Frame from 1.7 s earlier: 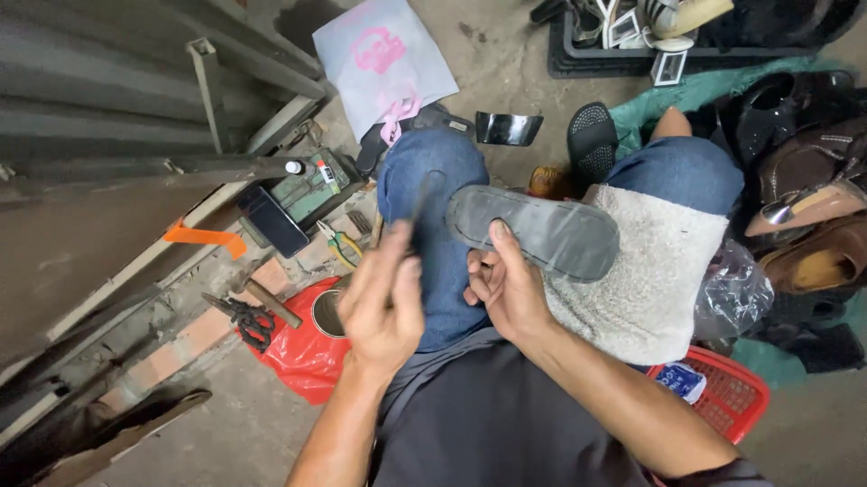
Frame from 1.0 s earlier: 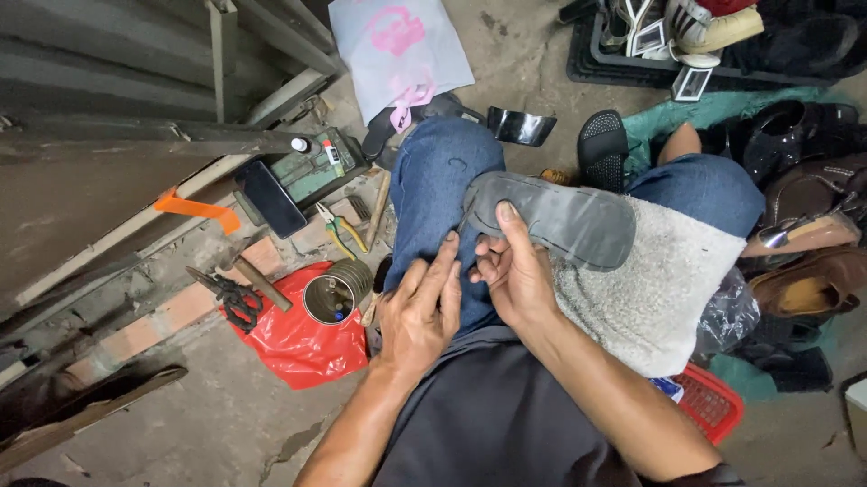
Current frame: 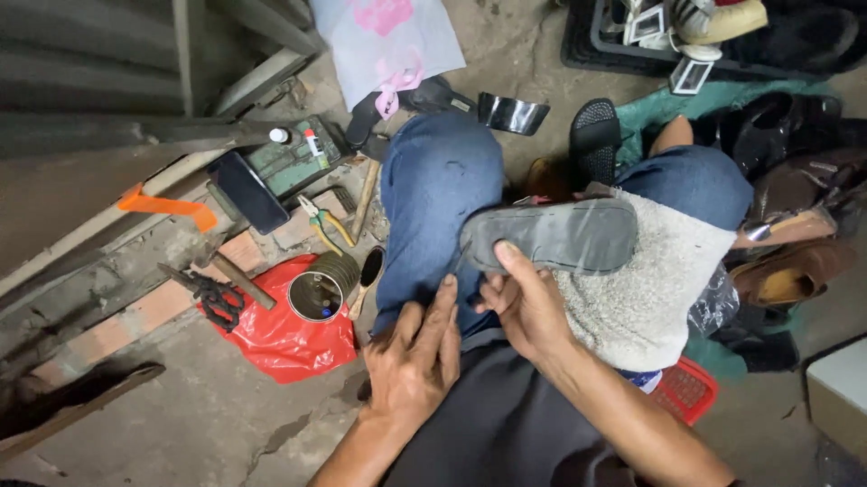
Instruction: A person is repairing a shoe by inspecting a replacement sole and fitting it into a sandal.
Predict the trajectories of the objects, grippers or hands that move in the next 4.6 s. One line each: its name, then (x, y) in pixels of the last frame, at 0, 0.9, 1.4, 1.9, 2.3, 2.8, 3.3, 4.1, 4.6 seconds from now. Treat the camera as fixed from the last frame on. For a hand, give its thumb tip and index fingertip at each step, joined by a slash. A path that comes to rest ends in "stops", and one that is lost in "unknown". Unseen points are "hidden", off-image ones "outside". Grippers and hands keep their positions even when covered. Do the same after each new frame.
black and red sandal with grey sole: (549, 237) (543, 222) (544, 218) (541, 227) (543, 227) (545, 225) (544, 229) (539, 229) (558, 172)
wooden-handled awl: (451, 276) (446, 271) (455, 256) (456, 224) (444, 267) (453, 252) (448, 248) (427, 263) (463, 266)
left hand: (450, 310)/(451, 279) (448, 305)/(452, 272) (459, 289)/(465, 260) (453, 264)/(461, 230) (442, 297)/(445, 268) (446, 288)/(455, 252) (428, 285)/(451, 253) (401, 297)/(439, 275) (454, 301)/(462, 268)
right hand: (500, 249)/(502, 271) (497, 228)/(482, 217) (497, 222)/(481, 228) (486, 225)/(475, 268) (492, 235)/(479, 271) (494, 236)/(480, 268) (493, 245)/(474, 263) (485, 259)/(482, 300) (512, 233)/(499, 271)

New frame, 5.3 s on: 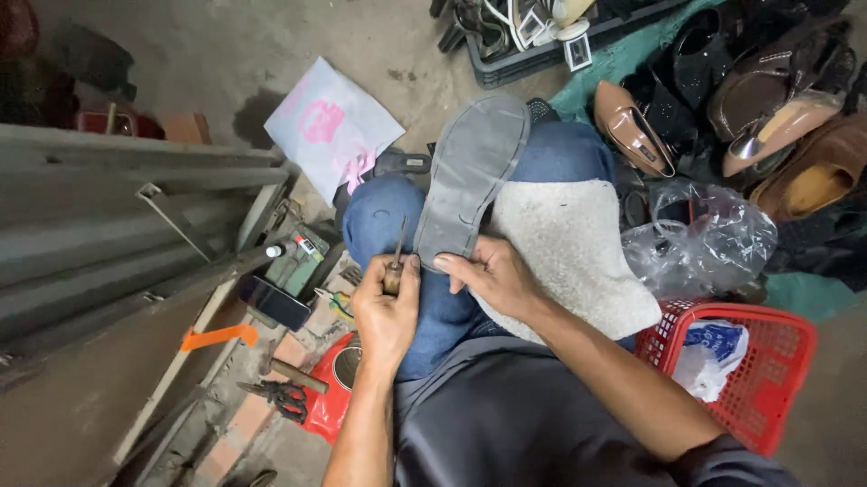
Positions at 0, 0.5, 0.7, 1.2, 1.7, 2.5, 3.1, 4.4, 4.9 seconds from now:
black and red sandal with grey sole: (467, 179) (486, 182) (477, 195) (552, 150) (619, 209) (624, 159) stops
black and red sandal with grey sole: hidden hidden hidden hidden hidden hidden (640, 217) (601, 158) (579, 179)
wooden-handled awl: (396, 264) (380, 251) (377, 244) (360, 243) (365, 243) (368, 236) (370, 245) hidden (465, 156)
clear plastic bag: (699, 241) (699, 241) (699, 241) (699, 241) (699, 241) (730, 232) (723, 238) (689, 278) (653, 299)
left hand: (408, 258)/(411, 272) (404, 255)/(398, 238) (401, 242)/(397, 230) (390, 243)/(385, 232) (396, 241)/(392, 232) (400, 232)/(392, 227) (397, 237)/(392, 229) (521, 160)/(517, 170) (501, 168)/(487, 190)
right hand: (440, 260)/(449, 280) (442, 245)/(451, 244) (446, 253)/(464, 254) (510, 249)/(542, 205) (607, 239)/(616, 244) (665, 238)/(662, 242) (635, 239)/(656, 228) (701, 287)/(708, 288) (603, 333)/(662, 288)

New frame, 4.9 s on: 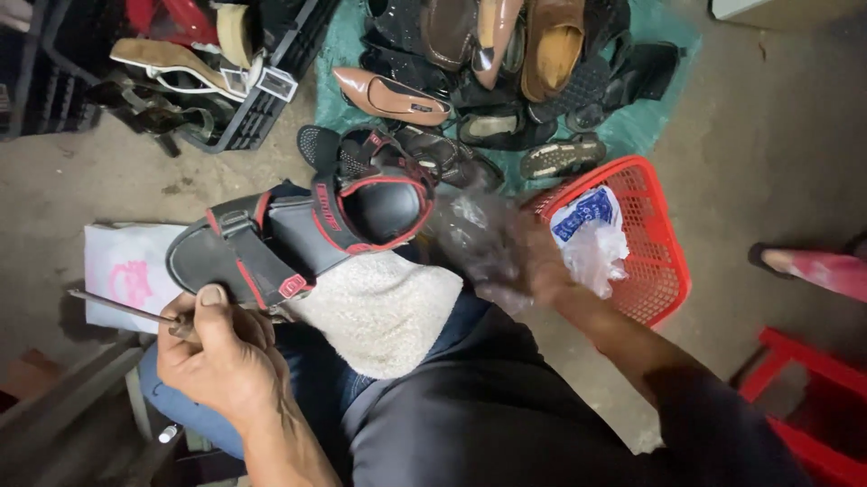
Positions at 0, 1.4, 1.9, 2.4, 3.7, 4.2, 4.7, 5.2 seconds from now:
black and red sandal with grey sole: (301, 237) (284, 267) (229, 305) (201, 292) (212, 282) (246, 273) (242, 273) (234, 277)
wooden-handled awl: (152, 317) (149, 354) (124, 408) (166, 441) (235, 418) (248, 418) (251, 413) (239, 399)
clear plastic bag: (485, 246) (638, 294) (601, 264) stops
left hand: (207, 292)/(210, 320) (201, 328)/(203, 331) (168, 379)/(180, 393) (182, 447)/(169, 424) (257, 435)/(237, 420) (271, 438)/(253, 416) (275, 434)/(255, 415) (262, 419)/(247, 402)
right hand: (485, 287)/(505, 216) (555, 250)/(580, 252) (243, 348)/(213, 319) (227, 297)/(197, 295) (231, 298)/(227, 278) (263, 292)/(275, 266) (264, 285)/(266, 269) (247, 299)/(272, 265)

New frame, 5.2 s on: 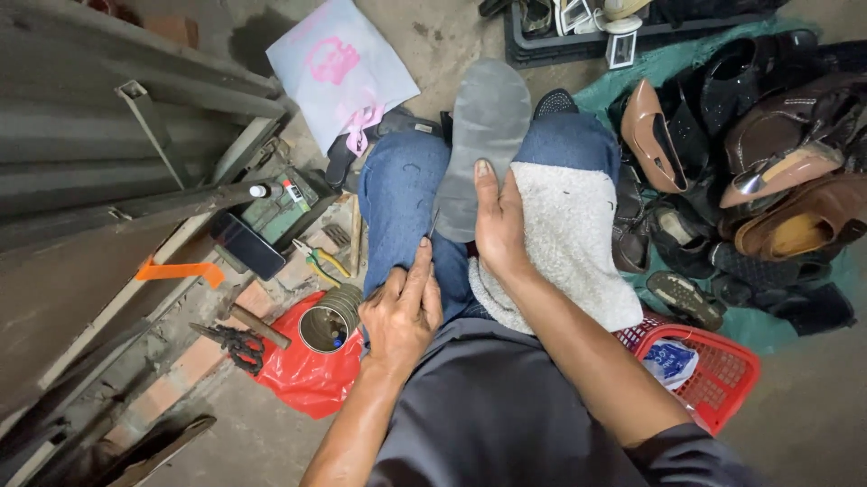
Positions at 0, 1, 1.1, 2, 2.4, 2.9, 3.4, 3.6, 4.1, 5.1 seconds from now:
black and red sandal with grey sole: (481, 149) (485, 146) (486, 146) (489, 143) (472, 229) (466, 235) (481, 212) (477, 213) (477, 195) (473, 202)
wooden-handled awl: (427, 238) (442, 191) (442, 192) (452, 172) (430, 277) (420, 272) (435, 255) (437, 250) (440, 234) (437, 241)
left hand: (426, 269)/(431, 246) (443, 225)/(448, 196) (442, 232)/(446, 201) (454, 203)/(457, 173) (435, 312)/(427, 281) (426, 306)/(428, 276) (439, 296)/(440, 259) (442, 293)/(443, 255) (450, 273)/(448, 239) (441, 283)/(443, 246)
right hand: (486, 175)/(500, 167) (479, 158)/(493, 147) (481, 162)/(493, 150) (477, 156)/(498, 145) (474, 262)/(479, 284) (457, 257)/(539, 191) (503, 155)/(501, 150) (501, 151)/(515, 145) (499, 144)/(512, 137) (502, 145)/(509, 140)

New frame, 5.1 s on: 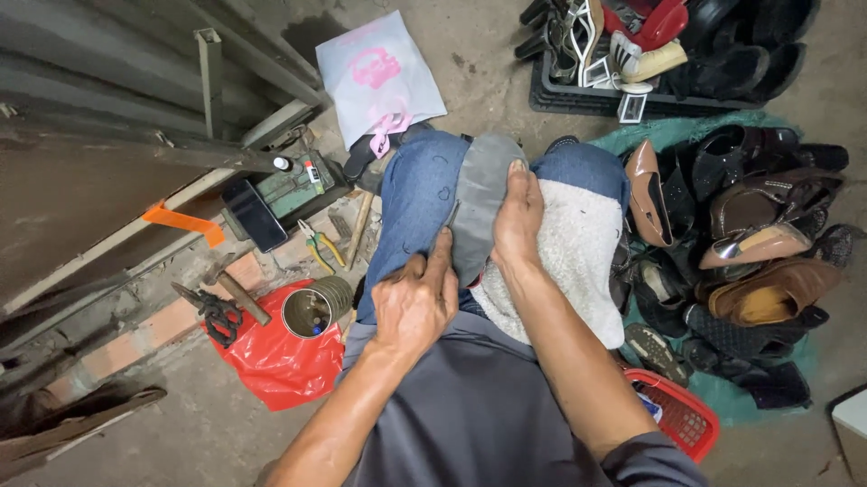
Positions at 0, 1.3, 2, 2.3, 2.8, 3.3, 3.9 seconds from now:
black and red sandal with grey sole: (482, 206) (482, 205) (482, 201) (481, 200) (481, 205) (472, 227) (467, 230)
wooden-handled awl: (447, 226) (447, 223) (454, 208) (454, 201) (460, 179) (445, 198) (438, 181)
left hand: (444, 265)/(451, 231) (445, 261)/(452, 233) (454, 245)/(458, 213) (454, 238)/(458, 206) (461, 215)/(464, 184) (443, 229)/(449, 202) (430, 214)/(440, 190)
right hand: (519, 156)/(524, 159) (515, 159)/(509, 158) (510, 163)/(504, 165) (510, 163)/(501, 163) (507, 156)/(527, 162) (477, 179)/(480, 180) (464, 182)/(471, 181)

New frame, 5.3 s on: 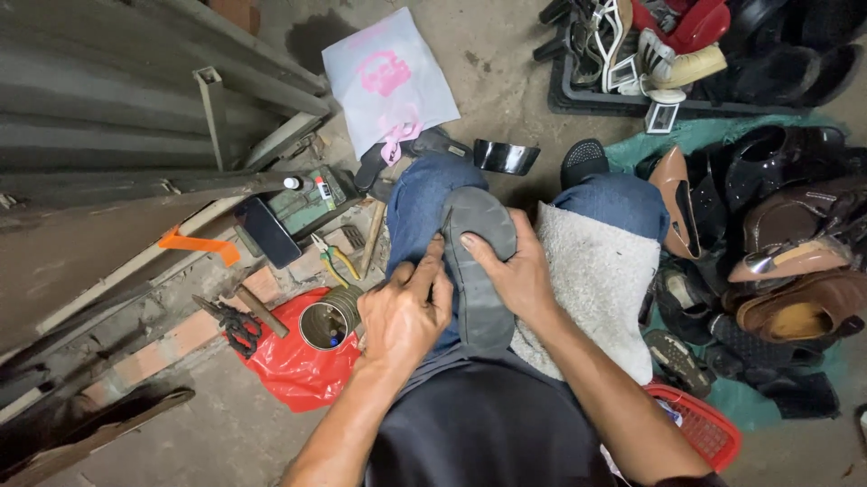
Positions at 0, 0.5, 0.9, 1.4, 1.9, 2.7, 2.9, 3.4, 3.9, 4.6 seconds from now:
black and red sandal with grey sole: (478, 271) (475, 270) (482, 268) (482, 270) (484, 273) (469, 290) (470, 292) (474, 289) (482, 287) (475, 280)
wooden-handled awl: (439, 237) (441, 236) (448, 228) (444, 227) (442, 224) (394, 257) (392, 254) (393, 251) (402, 280) (403, 273)
left hand: (436, 268)/(446, 245) (438, 273)/(447, 243) (445, 264)/(454, 235) (437, 260)/(452, 235) (433, 260)/(449, 233) (381, 289)/(401, 269) (378, 284)/(399, 267) (379, 276)/(394, 266) (392, 313)/(400, 283) (389, 304)/(397, 274)
right hand: (457, 236)/(481, 215) (460, 235)/(486, 221) (463, 232)/(485, 219) (460, 234)/(481, 219) (461, 234)/(480, 220) (437, 276)/(467, 256) (435, 276)/(464, 257) (440, 275)/(460, 257) (465, 287)/(495, 255) (458, 295)/(487, 221)

